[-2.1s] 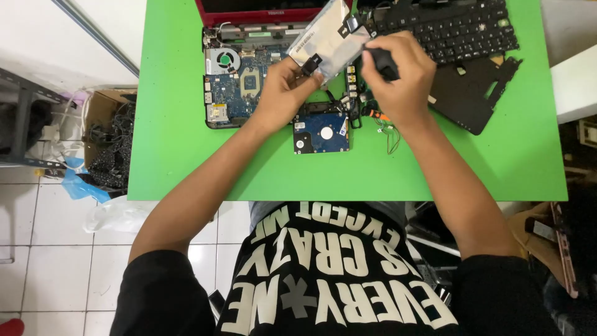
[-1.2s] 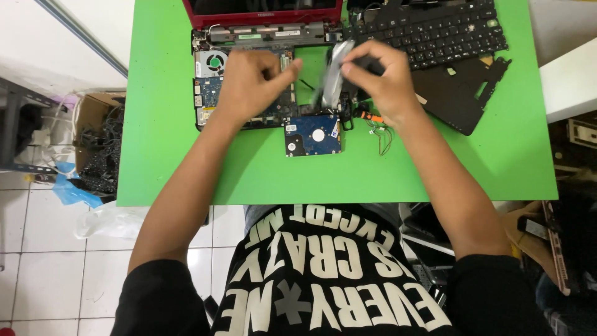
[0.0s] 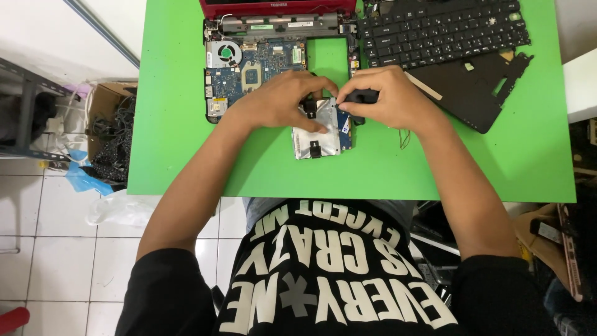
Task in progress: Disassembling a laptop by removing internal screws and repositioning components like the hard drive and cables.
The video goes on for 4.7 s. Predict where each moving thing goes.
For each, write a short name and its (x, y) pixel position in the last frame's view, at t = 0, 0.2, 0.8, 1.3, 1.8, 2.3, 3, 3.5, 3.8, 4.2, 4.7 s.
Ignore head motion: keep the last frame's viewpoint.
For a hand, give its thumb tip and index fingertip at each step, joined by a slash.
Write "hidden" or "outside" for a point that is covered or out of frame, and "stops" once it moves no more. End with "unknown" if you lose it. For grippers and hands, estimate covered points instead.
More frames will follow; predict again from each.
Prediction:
black-handled screwdriver: (360, 96) (351, 109) (350, 101) (346, 103) (344, 104) (345, 102) (346, 103) stops
left hand: (322, 134)/(333, 96) (322, 133)/(330, 95) (326, 124)/(331, 102) (322, 123)/(326, 103) (320, 125)/(323, 103) stops
right hand: (344, 108)/(339, 104) (342, 130)/(340, 109) (339, 108)/(333, 103) (333, 107)/(330, 99) (331, 108)/(332, 101) (333, 110)/(332, 103) (332, 106)/(333, 100) (332, 110)/(333, 102) stops

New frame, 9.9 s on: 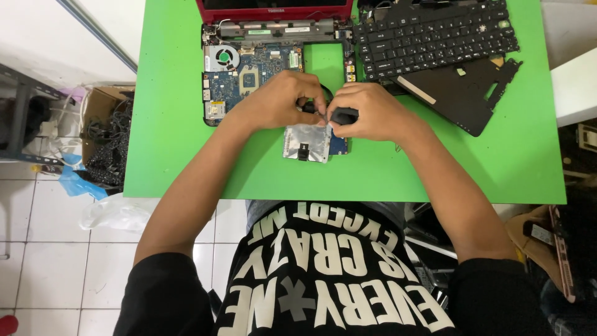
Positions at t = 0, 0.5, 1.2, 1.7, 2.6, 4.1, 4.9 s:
silver foil hard drive caddy: (308, 136) (311, 135) (309, 136) (309, 120) (313, 112) (313, 126) (313, 126)
black-handled screwdriver: (343, 116) (345, 117) (344, 123) (354, 118) (353, 105) (344, 125) (343, 125)
left hand: (321, 124)/(320, 113) (319, 130)/(320, 112) (318, 130)/(322, 109) (324, 120)/(324, 104) (328, 120)/(327, 95) (326, 131)/(325, 104) (325, 131)/(327, 104)
right hand: (331, 122)/(333, 118) (332, 126)/(335, 122) (333, 134)/(337, 128) (338, 120)/(338, 110) (338, 108)/(336, 92) (336, 123)/(337, 117) (334, 125)/(332, 119)

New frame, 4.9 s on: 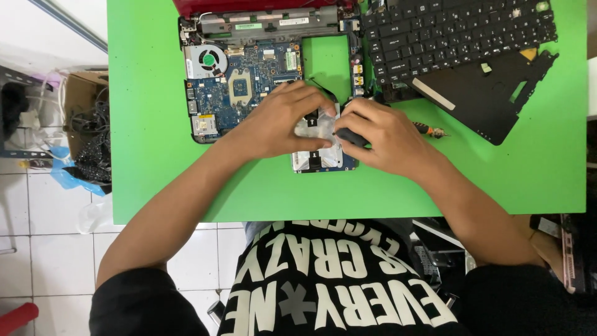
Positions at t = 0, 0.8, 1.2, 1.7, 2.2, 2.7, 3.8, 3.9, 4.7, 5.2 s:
black-handled screwdriver: (351, 137) (356, 140) (355, 143) (354, 143) (356, 129) (357, 140) (355, 145) (357, 149) (352, 169) (352, 156)
right hand: (341, 136)/(338, 131) (343, 141)/(343, 133) (342, 144)/(344, 138) (341, 143)/(341, 137) (343, 127)/(344, 123) (342, 140)/(344, 133) (340, 144)/(345, 139) (341, 150)/(347, 145) (340, 169)/(341, 167) (338, 153)/(342, 150)

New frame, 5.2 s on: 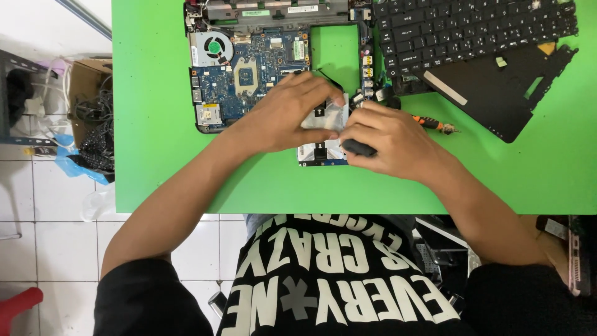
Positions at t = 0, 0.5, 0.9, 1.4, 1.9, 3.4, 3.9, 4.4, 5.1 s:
silver foil hard drive caddy: (323, 130) (325, 128) (325, 127) (327, 129) (325, 128) (328, 142) (328, 136) (328, 137) (332, 135)
black-handled screwdriver: (358, 148) (357, 153) (357, 148) (358, 149) (354, 149) (356, 124) (362, 125) (358, 141) (382, 95)
left hand: (339, 137)/(340, 103) (331, 156)/(343, 104) (331, 155)/(344, 105) (331, 157)/(343, 107) (331, 156)/(344, 99) (334, 168)/(337, 111) (337, 164)/(339, 107) stops
right hand: (343, 145)/(348, 142) (344, 152)/(348, 149) (342, 148)/(345, 142) (340, 148)/(346, 142) (337, 148)/(344, 140) (336, 130)/(338, 121) (344, 128)/(347, 119) (344, 143)/(349, 137) (361, 88)/(362, 83)

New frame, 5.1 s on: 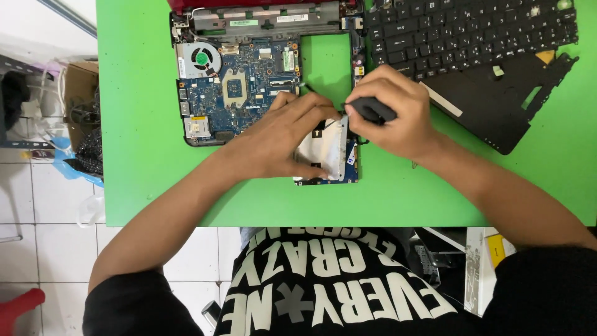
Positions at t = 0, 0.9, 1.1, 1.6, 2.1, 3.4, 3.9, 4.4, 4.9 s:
silver foil hard drive caddy: (321, 149) (315, 168) stops
black-handled screwdriver: (371, 110) (359, 152) (365, 154) (353, 161) (347, 159) (338, 150) (333, 145) (334, 154) (345, 146)
left hand: (326, 177)/(339, 120) (322, 183)/(326, 139) (328, 188)/(324, 138) (316, 172)/(322, 135) (316, 170)/(324, 139) (315, 159)/(319, 138) (317, 161)/(328, 112) (316, 159)/(324, 117) (314, 159)/(322, 139)
right hand: (350, 103)/(351, 99) (341, 148)/(347, 144) (344, 150)/(346, 147) (339, 158)/(339, 156) (333, 156)/(336, 152) (323, 145)/(326, 138) (323, 137)/(325, 133) (319, 153)/(322, 144) (327, 143)/(333, 137)

